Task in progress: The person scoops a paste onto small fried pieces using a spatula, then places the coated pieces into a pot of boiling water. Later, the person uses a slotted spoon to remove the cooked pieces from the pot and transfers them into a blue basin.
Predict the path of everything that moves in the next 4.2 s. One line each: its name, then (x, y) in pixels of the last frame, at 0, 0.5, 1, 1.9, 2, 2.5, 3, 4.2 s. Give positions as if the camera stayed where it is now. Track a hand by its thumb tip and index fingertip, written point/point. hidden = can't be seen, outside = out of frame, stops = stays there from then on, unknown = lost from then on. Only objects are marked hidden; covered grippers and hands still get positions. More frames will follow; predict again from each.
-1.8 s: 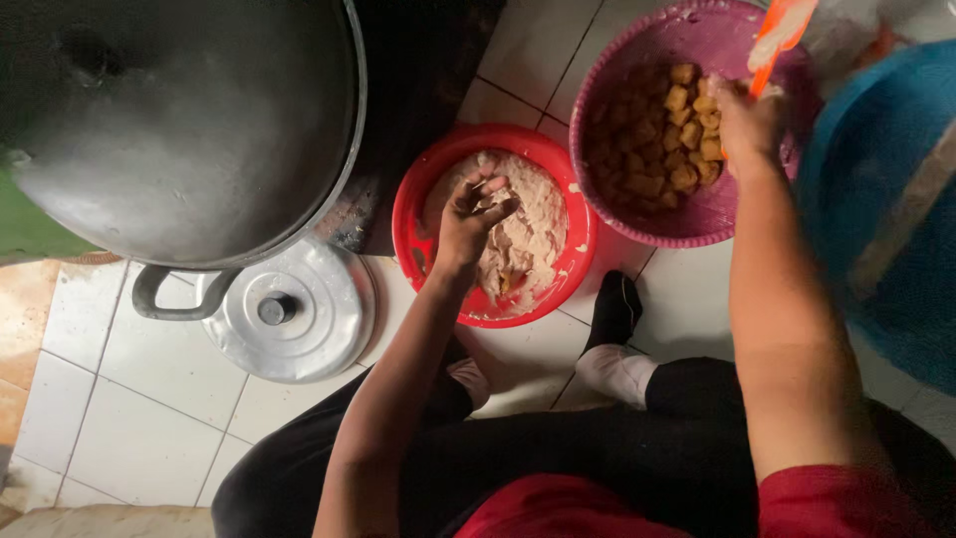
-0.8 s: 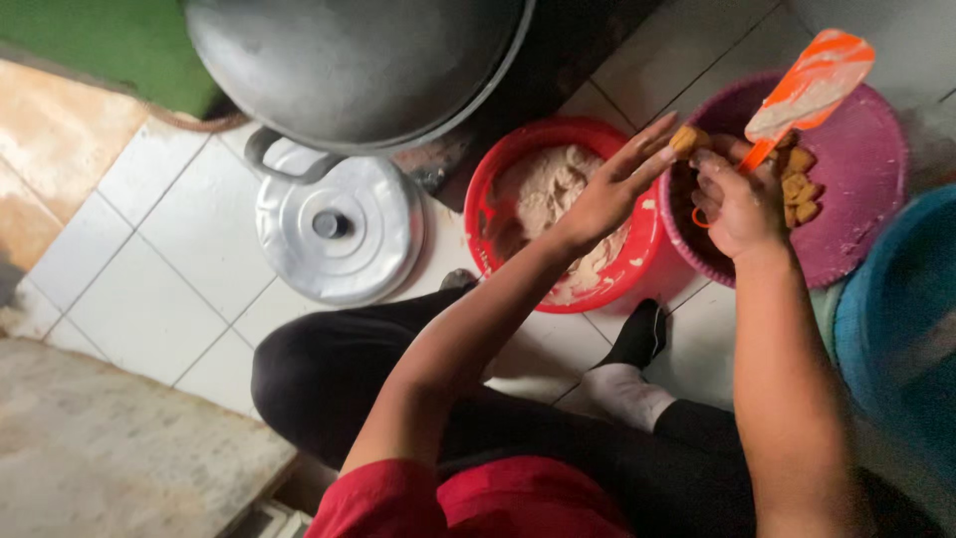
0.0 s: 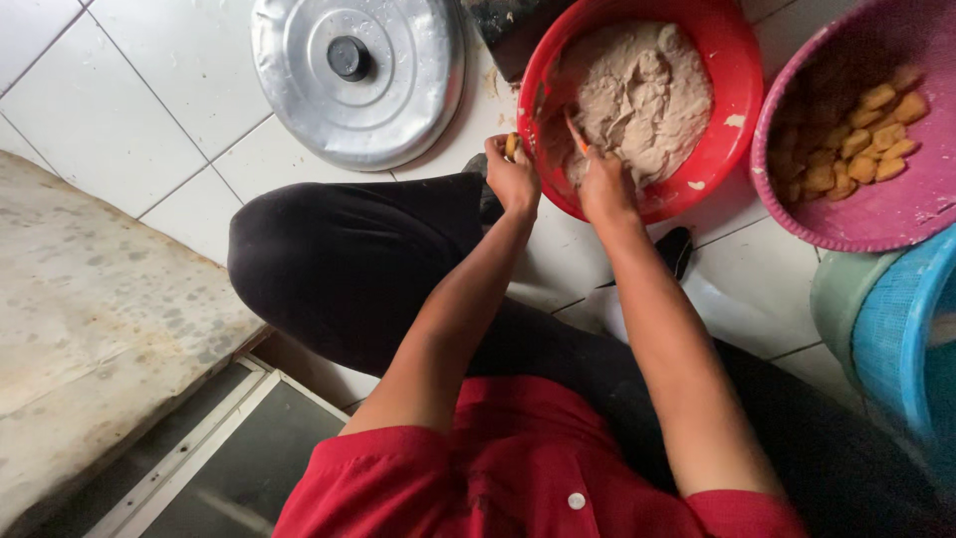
orange spatula: (581, 142) (556, 116) (663, 52) (876, 102) (882, 107) (871, 104) outside (814, 149)
fried tofu piece: (511, 145) (512, 147) (562, 102) (803, 159) (790, 132) (848, 76) (890, 84) outside
left hand: (518, 140)/(508, 137) (518, 140)/(509, 143) (581, 87)/(575, 81) (783, 156)/(795, 156) (773, 118)/(782, 129) (829, 116)/(845, 52) (822, 159)/(897, 43) (788, 45)/outside
right hand: (592, 162)/(589, 153) (553, 137)/(543, 124) (672, 89)/(655, 94) (809, 184)/(816, 152) (843, 172)/(833, 168) (873, 180)/(831, 166) (947, 180)/outside (842, 195)/(775, 211)

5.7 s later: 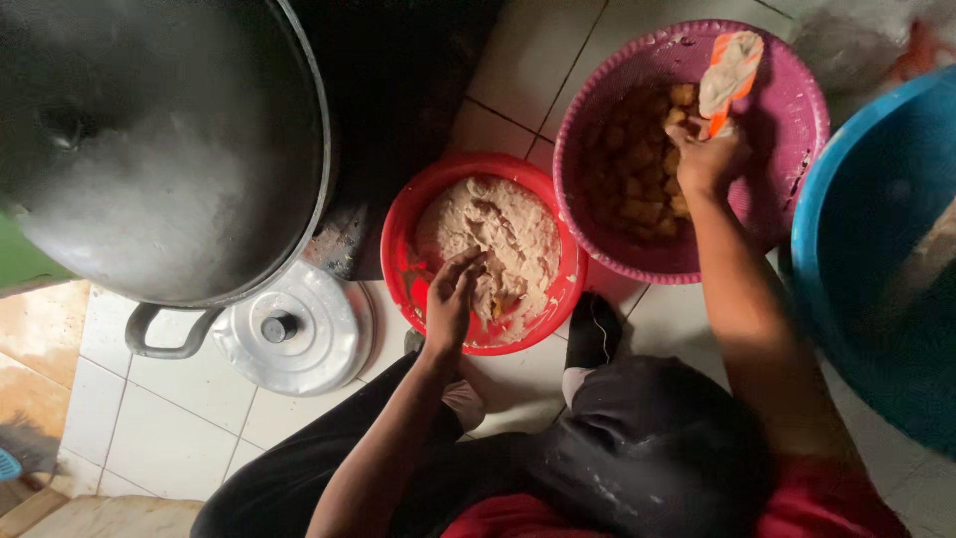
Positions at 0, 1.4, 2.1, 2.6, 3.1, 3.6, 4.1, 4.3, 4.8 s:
orange spatula: (721, 99) (673, 194) (638, 245) (652, 238) (651, 232) (588, 286) (644, 208) (656, 200) (802, 88)
fried tofu piece: hidden (600, 293) (577, 243) (544, 249) (511, 272) (473, 289) (490, 206) (451, 61) hidden
left hand: (470, 268)/(476, 250) (561, 305)/(582, 281) (556, 283)/(570, 258) (509, 282)/(537, 256) (534, 303)/(515, 236) (488, 305)/(457, 269) (505, 208)/(496, 193) (458, 63)/(442, 35) (489, 211)/(480, 176)
right hand: (669, 123)/(699, 123) (627, 299)/(629, 262) (646, 301)/(608, 296) (664, 279)/(665, 255) (665, 276)/(702, 239) (613, 325)/(616, 279) (672, 241)/(638, 250) (675, 236)/(638, 246) (785, 142)/(762, 152)

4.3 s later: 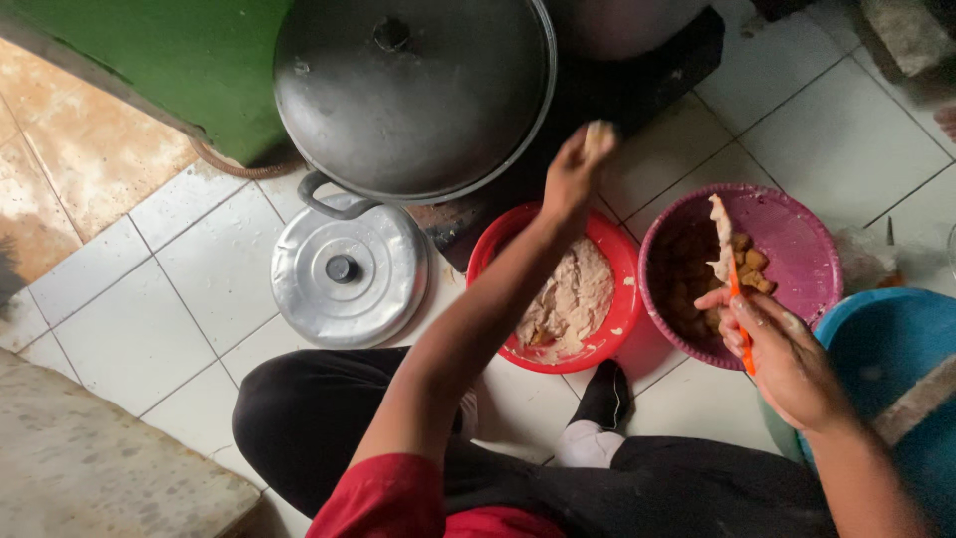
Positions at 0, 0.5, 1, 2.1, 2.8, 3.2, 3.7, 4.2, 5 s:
orange spatula: (732, 272) (837, 250) (782, 279) (747, 223) (566, 316) (524, 333) (515, 314) (632, 242) (816, 232)
fried tofu piece: hidden hidden hidden (658, 266) (463, 320) (482, 319) (484, 320) (601, 259) (750, 273)
left hand: (608, 142)/(596, 124) (566, 256)/(567, 230) (534, 297)/(535, 280) (654, 277)/(654, 252) (464, 312)/(461, 317) (481, 313)/(474, 318) (485, 316)/(476, 320) (603, 261)/(590, 255) (735, 266)/(760, 261)
right hand: (740, 300)/(702, 304) (817, 281)/(798, 284) (748, 274)/(757, 281) (670, 288)/(692, 265) (584, 334)/(579, 318) (542, 347)/(540, 345) (520, 328)/(512, 329) (604, 275)/(618, 264) (781, 271)/(772, 273)

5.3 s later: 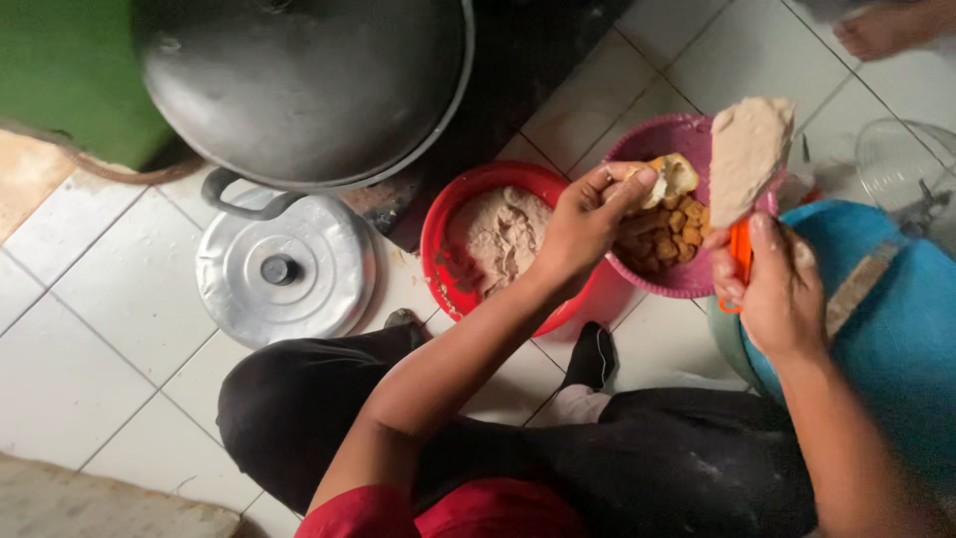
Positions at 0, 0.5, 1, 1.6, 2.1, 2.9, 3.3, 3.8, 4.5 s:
orange spatula: (744, 202) (704, 194) (751, 194) (709, 218) (651, 244) (742, 213) (831, 202) (698, 204) (695, 213)
fried tofu piece: (671, 178) (651, 187) (675, 188) (600, 166) (613, 195) hidden hidden hidden hidden
left hand: (646, 176)/(657, 176) (627, 207)/(640, 123) (651, 235)/(642, 125) (590, 176)/(614, 131) (609, 214)/(603, 126) (586, 35)/outside (516, 181)/(512, 149) (507, 222)/(509, 199) (529, 254)/(533, 235)
right hand: (754, 220)/(719, 244) (720, 230)/(718, 225) (759, 235)/(779, 227) (720, 250)/(730, 241) (671, 263)/(643, 273) (756, 234)/(719, 255) (772, 209)/(782, 234) (660, 210)/(681, 212) (681, 233)/(685, 226)

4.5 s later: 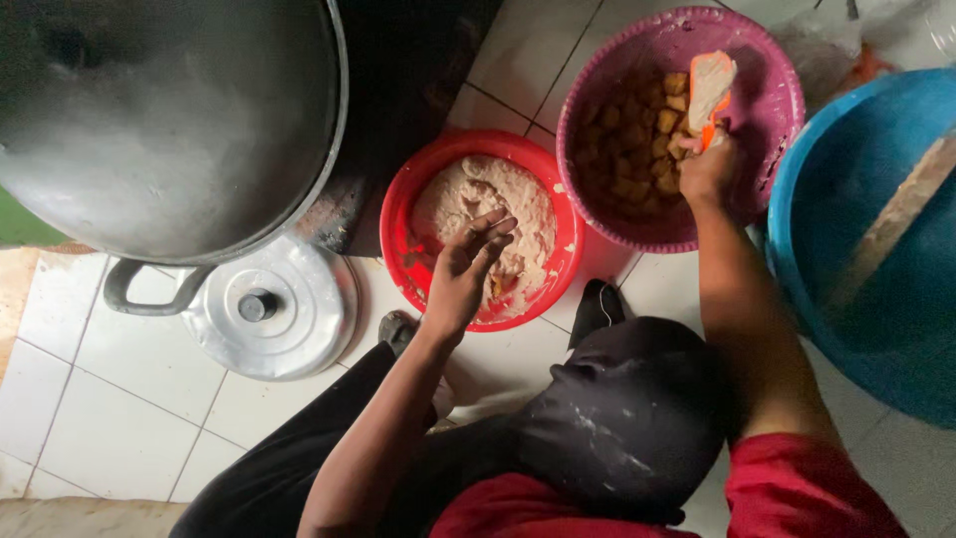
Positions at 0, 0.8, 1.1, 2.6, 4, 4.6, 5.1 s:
orange spatula: (708, 114) (688, 112) (668, 125) (653, 163) (578, 243) (557, 219) (666, 169)
fried tofu piece: hidden (625, 160) (615, 204) (616, 215) (503, 227) (455, 152) outside
left hand: (498, 242)/(503, 214) (555, 242)/(552, 196) (601, 210)/(609, 179) (604, 253)/(606, 166) (529, 247)/(496, 211) (480, 183)/(470, 148) outside
right hand: (694, 142)/(698, 133) (640, 164)/(672, 166) (632, 211)/(665, 198) (693, 225)/(676, 205) (614, 270)/(582, 280) (603, 248)/(578, 273) (685, 189)/(639, 220)

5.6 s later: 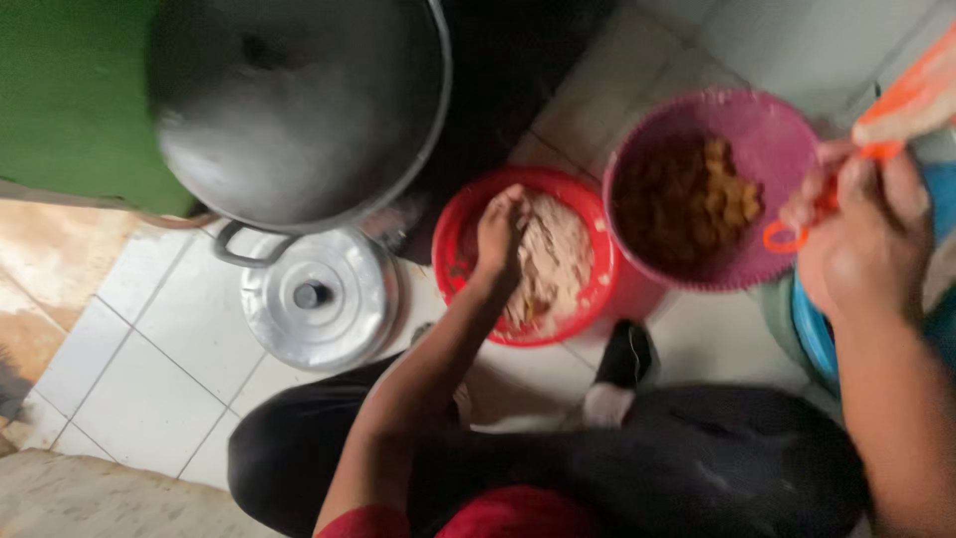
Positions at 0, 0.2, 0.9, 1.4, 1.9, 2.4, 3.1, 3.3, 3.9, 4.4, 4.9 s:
orange spatula: (884, 134) (787, 175) (701, 180) (700, 179) (667, 157) (538, 260) (497, 279) (503, 262) (598, 219) (600, 243) (587, 237)
fried tofu piece: hidden hidden hidden (663, 207) (590, 196) (476, 313) (474, 310) (444, 305) (579, 296) (448, 219) (438, 236)
left hand: (508, 190)/(523, 184) (498, 220)/(510, 214) (493, 268)/(499, 266) (522, 278)/(531, 272) (585, 201)/(578, 175) (478, 309)/(467, 303) (475, 306)/(469, 300) (445, 305)/(436, 297) (588, 282)/(592, 284) (446, 211)/(448, 228) (443, 227)/(433, 228)
right hand: (855, 165)/(830, 176) (746, 194)/(758, 202) (669, 206)/(685, 194) (661, 204)/(679, 196) (641, 203)/(657, 180) (557, 272)/(555, 265) (511, 286)/(500, 296) (517, 264)/(514, 284) (588, 279)/(602, 267) (626, 245)/(622, 283) (610, 249)/(623, 277)

